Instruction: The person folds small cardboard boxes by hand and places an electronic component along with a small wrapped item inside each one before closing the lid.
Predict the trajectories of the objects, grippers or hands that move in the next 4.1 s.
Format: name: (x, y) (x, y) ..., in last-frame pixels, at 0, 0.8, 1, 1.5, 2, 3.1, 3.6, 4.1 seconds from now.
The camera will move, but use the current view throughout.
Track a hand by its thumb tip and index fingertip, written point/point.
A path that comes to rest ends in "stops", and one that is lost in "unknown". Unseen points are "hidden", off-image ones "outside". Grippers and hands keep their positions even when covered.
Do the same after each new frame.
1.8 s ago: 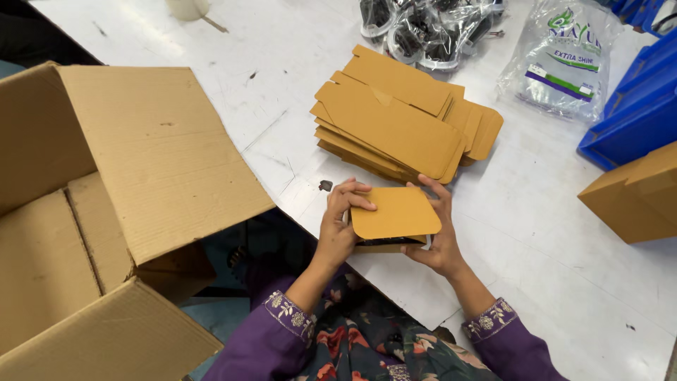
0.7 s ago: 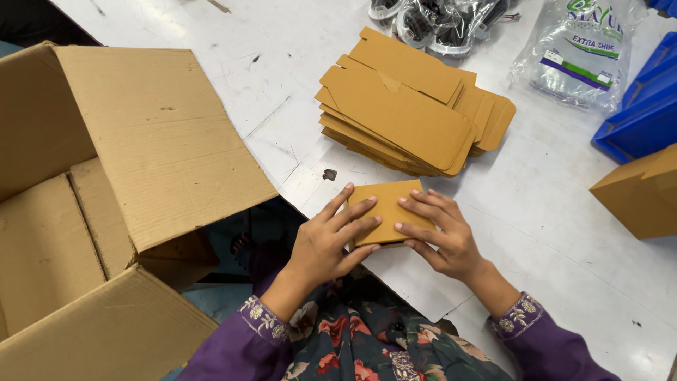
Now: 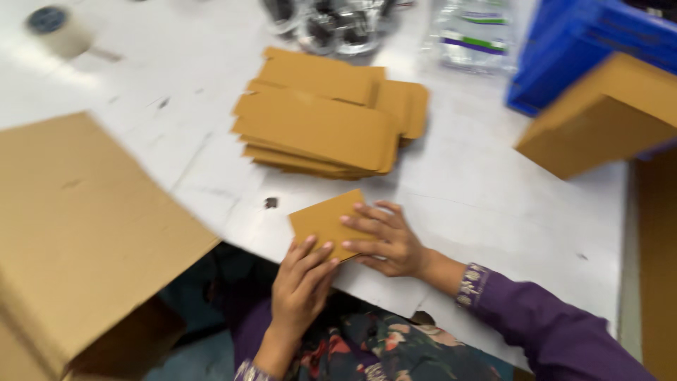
small brown cardboard box: (330, 225) (571, 173) (571, 161) (550, 197) stops
folding brown cardboard box: (315, 127) (315, 127) (315, 127) (315, 127) (322, 138) (343, 239) (326, 304) (300, 334)
left hand: (334, 270)/(334, 260) (390, 236)/(391, 220) (382, 238)/(384, 229) (384, 243)/(385, 237) (383, 239)/(384, 235) (251, 258)/(233, 247) (263, 281)/(261, 276) (278, 327)/(292, 303)
right hand: (355, 259)/(346, 244) (567, 198)/(581, 184) (579, 183)/(592, 172) (372, 176)/(389, 122) (367, 175)/(375, 124) (434, 217)/(391, 227) (329, 255)/(328, 195) (290, 281)/(280, 222)

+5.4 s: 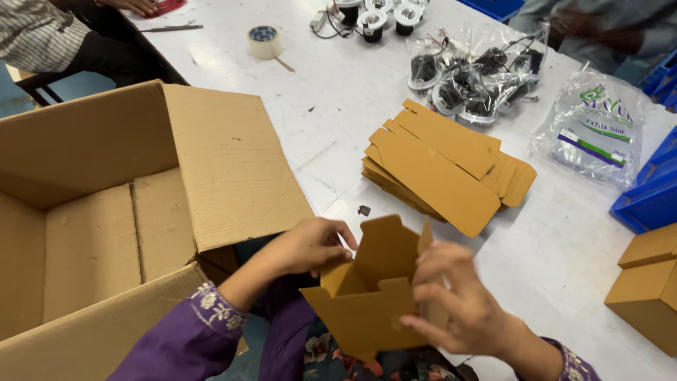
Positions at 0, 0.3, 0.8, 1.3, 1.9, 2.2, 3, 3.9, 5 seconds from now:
folding brown cardboard box: (376, 294) (384, 281) (361, 314) (367, 314) (383, 307) (389, 289) (375, 307) (389, 326) (382, 331)
left hand: (347, 255)/(349, 253) (356, 242)/(359, 237) (371, 302)/(369, 282) (327, 305)/(314, 287) (405, 274)/(391, 251) (406, 290)/(401, 242) (312, 255)/(320, 233) (360, 326)/(375, 308) (380, 338)/(374, 301)
right hand: (405, 322)/(421, 304) (421, 293)/(431, 286) (372, 312)/(379, 277) (396, 282)/(392, 275) (401, 311)/(389, 260) (411, 287)/(393, 264) (405, 321)/(408, 255) (409, 373)/(418, 281) (400, 380)/(396, 337)

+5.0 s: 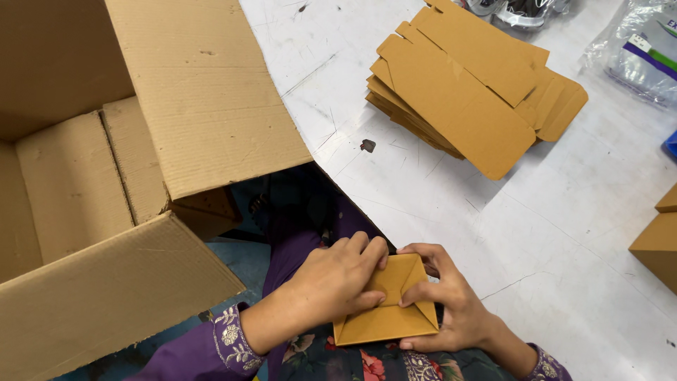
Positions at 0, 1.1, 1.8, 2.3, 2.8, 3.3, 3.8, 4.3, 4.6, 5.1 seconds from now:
folding brown cardboard box: (386, 300) (430, 199) (436, 188) (437, 186) (433, 183) (434, 183) (436, 184) (437, 182) stops
plastic-wrapped LED downlight: hidden (535, 6) (535, 6) (547, 33) (592, 120) (626, 31) outside outside outside (577, 211)
left hand: (383, 301)/(378, 262) (400, 253)/(349, 179) (428, 218)/(389, 146) (428, 215)/(392, 143) (427, 213)/(390, 140) (427, 213)/(388, 142) (429, 216)/(390, 144) (429, 213)/(391, 141) stops
right hand: (403, 345)/(402, 301) (445, 238)/(518, 167) (538, 6)/outside (534, 21)/(556, 4) (582, 102)/(605, 89) (636, 4)/outside outside outside outside (638, 207)/(614, 191)

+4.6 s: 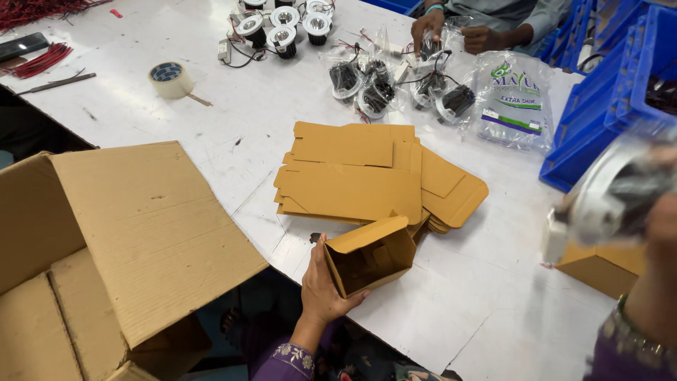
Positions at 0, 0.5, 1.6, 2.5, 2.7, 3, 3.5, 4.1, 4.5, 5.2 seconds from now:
folding brown cardboard box: (369, 257) (372, 258) (375, 256) (377, 254) (378, 253) (379, 251) (382, 251) (381, 259) stops
plastic-wrapped LED downlight: (619, 196) (490, 252) (457, 262) (509, 301) (515, 316) (510, 312) (507, 312) (463, 301) (417, 329) (428, 304)
grey LED driver with wires: (554, 238) hidden (546, 250) stops
left hand: (371, 289)/(321, 235) (369, 290)/(320, 232) (366, 291)/(319, 234) (366, 289)/(317, 234) (367, 289)/(318, 235) (368, 288)/(320, 235) (370, 287)/(321, 235) (398, 355)/(388, 320) (392, 311)/(437, 319) (430, 313)/(406, 273)
right hand: (628, 198)/(637, 180) (525, 238)/(506, 230) (487, 244)/(481, 237) (517, 242)/(504, 266) (537, 254)/(516, 292) (543, 256)/(510, 289) (544, 267)/(507, 291) (502, 266)/(481, 277) (440, 314)/(448, 319) (502, 317)/(528, 269)

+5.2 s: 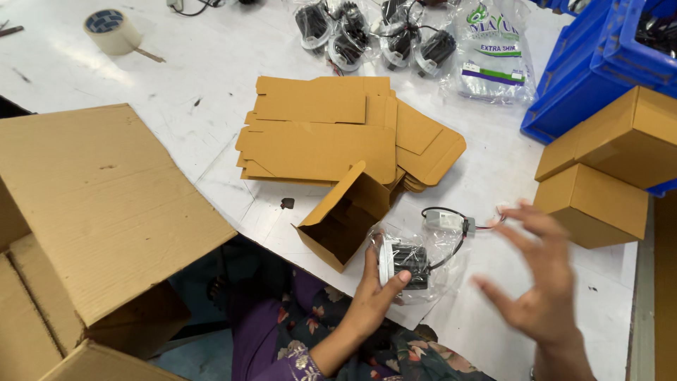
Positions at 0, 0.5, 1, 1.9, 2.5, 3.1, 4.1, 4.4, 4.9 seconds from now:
folding brown cardboard box: (343, 217) (343, 217) (343, 217) (335, 224) (349, 232) (361, 234) (366, 246) (368, 245) (365, 250)
plastic-wrapped LED downlight: (404, 265) (394, 271) (397, 271) (394, 245) (364, 233) (353, 251) (354, 269) (357, 267) (360, 255)
left hand: (404, 274)/(382, 235) (390, 290)/(372, 236) (378, 274)/(389, 263) (356, 261)/(281, 222) (353, 276)/(304, 220) (355, 285)/(316, 218) (356, 300)/(321, 226) (356, 299)/(320, 225) (405, 347)/(380, 273)
right hand: (471, 274)/(498, 223) (400, 311)/(406, 244) (390, 313)/(407, 245) (402, 268)/(415, 227) (408, 244)/(375, 239) (369, 246)/(347, 244) (380, 271)/(341, 263) (366, 264)/(340, 256) (445, 280)/(458, 235)

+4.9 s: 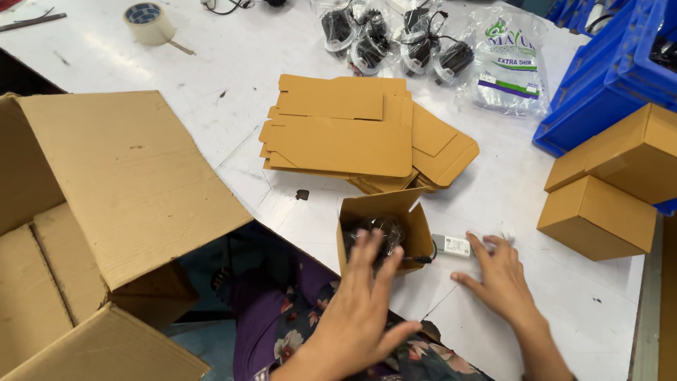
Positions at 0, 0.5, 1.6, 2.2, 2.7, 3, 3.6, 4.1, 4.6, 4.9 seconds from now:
folding brown cardboard box: (384, 233) (383, 230) (379, 236) (379, 236) (379, 236) (378, 231) (377, 232) (374, 236) (365, 240) (362, 245)
plastic-wrapped LED downlight: (379, 237) (373, 244) (372, 252) (381, 256) (381, 256) (381, 256) (381, 256) (381, 256) (381, 256) (373, 268)
grey LED driver with wires: (451, 246) (513, 223) (373, 227) (373, 227) (373, 227) (373, 227) (373, 227) (373, 227) (370, 231) hidden
left hand: (416, 328)/(399, 253) (383, 277)/(390, 255) (379, 282)/(389, 259) (365, 281)/(367, 272) (355, 237)/(344, 216) (385, 265)/(383, 261) (400, 276)/(389, 238) (393, 256)/(393, 237) (368, 259)/(373, 246) (363, 249)/(363, 242)
right hand: (453, 276)/(469, 233) (532, 233)/(532, 213) (432, 226)/(426, 217) (379, 258)/(367, 238) (438, 208)/(427, 191) (417, 225)/(410, 200) (410, 229)/(402, 207) (419, 262)/(405, 206) (405, 246)/(396, 210) (392, 266)/(386, 226)

